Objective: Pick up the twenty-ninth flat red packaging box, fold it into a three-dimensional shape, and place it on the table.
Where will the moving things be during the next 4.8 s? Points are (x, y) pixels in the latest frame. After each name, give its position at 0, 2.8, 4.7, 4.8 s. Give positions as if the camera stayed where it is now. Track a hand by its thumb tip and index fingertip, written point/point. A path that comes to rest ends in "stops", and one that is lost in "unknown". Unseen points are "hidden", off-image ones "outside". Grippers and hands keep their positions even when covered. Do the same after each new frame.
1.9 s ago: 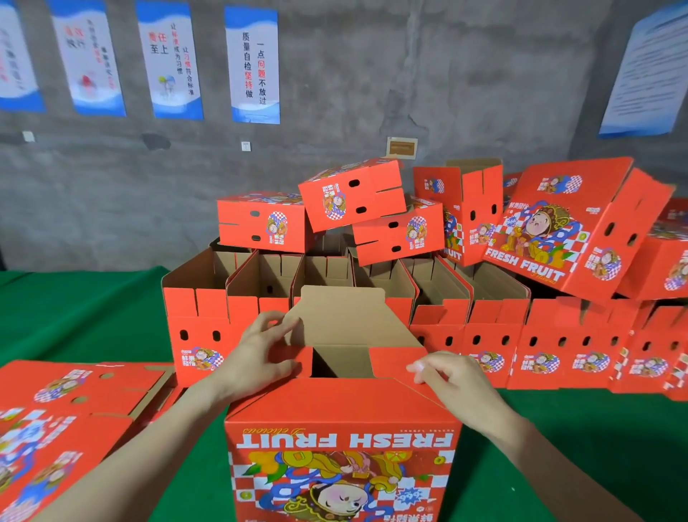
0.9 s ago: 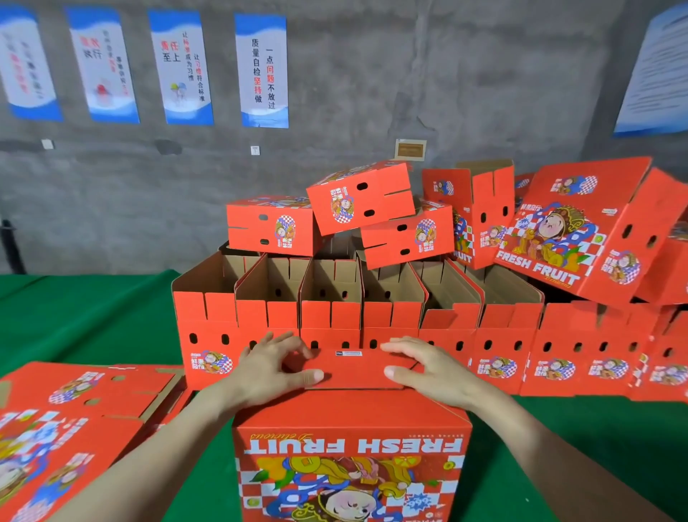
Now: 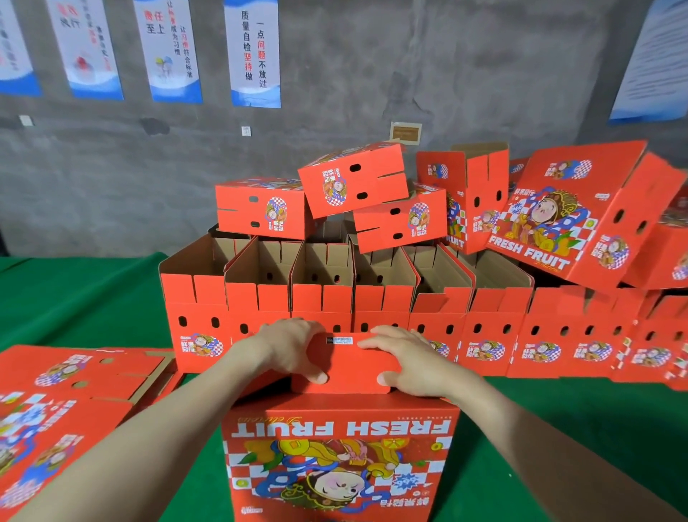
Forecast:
red Fresh Fruit packaging box: (340, 436) (343, 379) (380, 445) (395, 424)
left hand: (326, 380)/(326, 331) (232, 463)/(251, 420) unknown
right hand: (377, 372)/(355, 337) (436, 518)/(440, 354) outside/(422, 477) (423, 521)/(443, 446)

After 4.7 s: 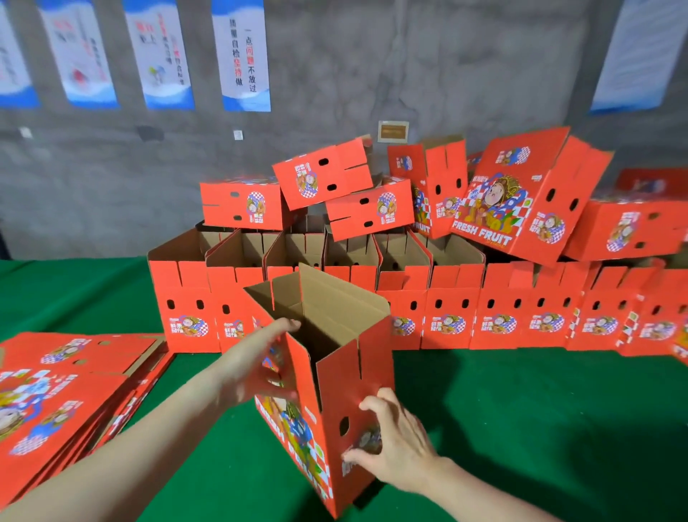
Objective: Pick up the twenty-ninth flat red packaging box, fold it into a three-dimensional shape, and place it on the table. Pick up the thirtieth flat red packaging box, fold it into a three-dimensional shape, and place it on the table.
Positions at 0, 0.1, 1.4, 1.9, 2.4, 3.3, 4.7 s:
red Fresh Fruit packaging box: (325, 382) (328, 357) hidden hidden hidden hidden hidden
red Fresh Fruit packaging box: (54, 398) (54, 398) (54, 398) (54, 398) (54, 398) outside outside
right hand: (344, 457)/(359, 405) (352, 434)/(373, 379) unknown

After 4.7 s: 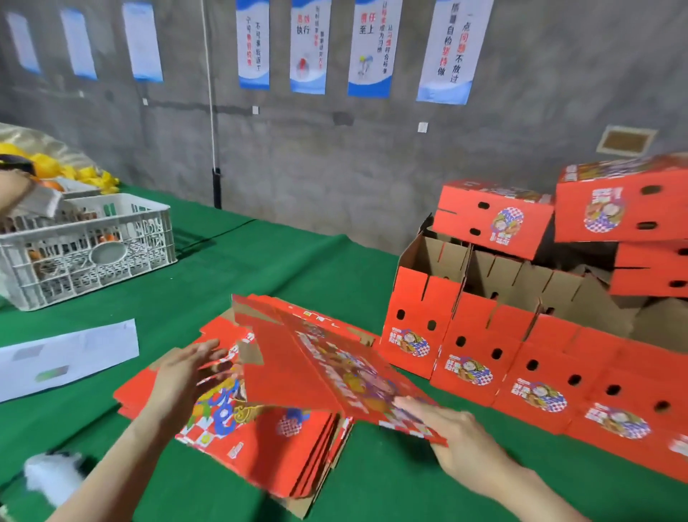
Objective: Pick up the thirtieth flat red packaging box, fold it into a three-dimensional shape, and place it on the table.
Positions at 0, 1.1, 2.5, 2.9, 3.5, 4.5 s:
red Fresh Fruit packaging box: (333, 371) outside outside outside outside outside
left hand: (210, 345)/(223, 342) outside unknown
right hand: (430, 434)/(397, 389) outside outside outside outside outside

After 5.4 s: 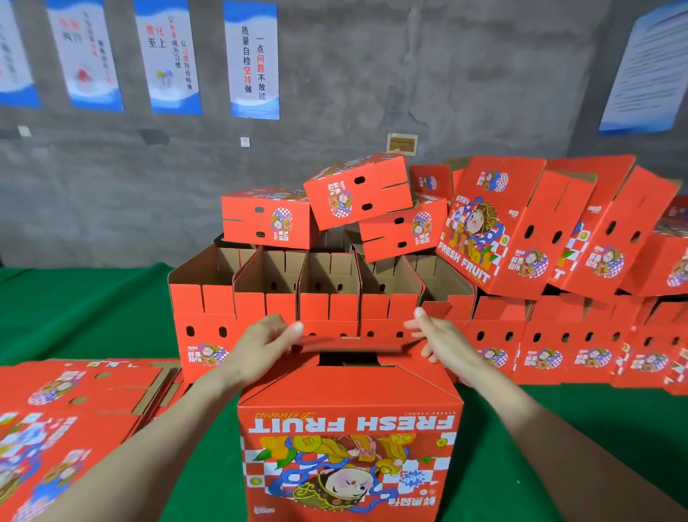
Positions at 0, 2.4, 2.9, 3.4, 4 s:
red Fresh Fruit packaging box: (349, 430) hidden (345, 361) (371, 397) (387, 426)

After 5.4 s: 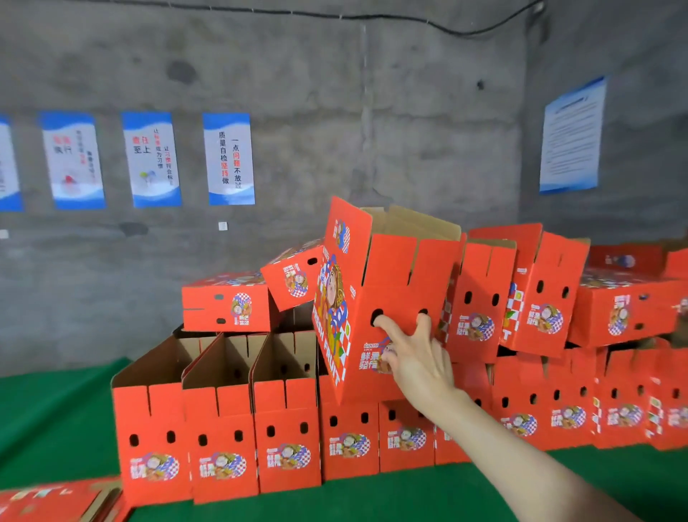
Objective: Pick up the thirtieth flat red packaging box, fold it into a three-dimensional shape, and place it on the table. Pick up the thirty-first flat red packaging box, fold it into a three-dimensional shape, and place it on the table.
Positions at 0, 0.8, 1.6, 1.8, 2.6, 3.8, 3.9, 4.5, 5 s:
red Fresh Fruit packaging box: (48, 504) (48, 504) (48, 504) (48, 504) outside (144, 475) (185, 456) (259, 443) (193, 491)

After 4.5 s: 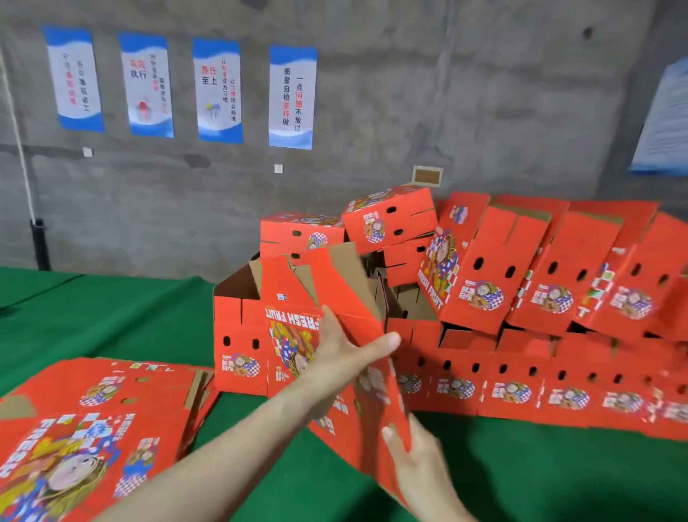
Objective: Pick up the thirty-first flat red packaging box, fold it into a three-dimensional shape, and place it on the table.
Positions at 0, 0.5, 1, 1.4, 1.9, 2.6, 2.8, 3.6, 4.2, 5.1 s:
red Fresh Fruit packaging box: (333, 366) (290, 402) (328, 399) (366, 403) (409, 418) (387, 447) (379, 452) (374, 446) (369, 447) (372, 453)
left hand: (403, 338)/(335, 300) (246, 322)/(255, 321) (265, 332)/(273, 296) (298, 350)/(303, 311) (327, 361)/(310, 370) (323, 372)/(297, 391) (321, 377)/(300, 394) (302, 384)/(309, 345) (323, 380)/(337, 346) (314, 352)/(319, 357)
right hand: (386, 430)/(378, 401) (346, 372)/(344, 333) (401, 322)/(406, 324) (452, 312)/(446, 333) (493, 327)/(505, 361) (465, 379)/(495, 421) (452, 387)/(489, 415) (454, 397)/(455, 371) (448, 384)/(445, 349) (442, 352)/(435, 357)

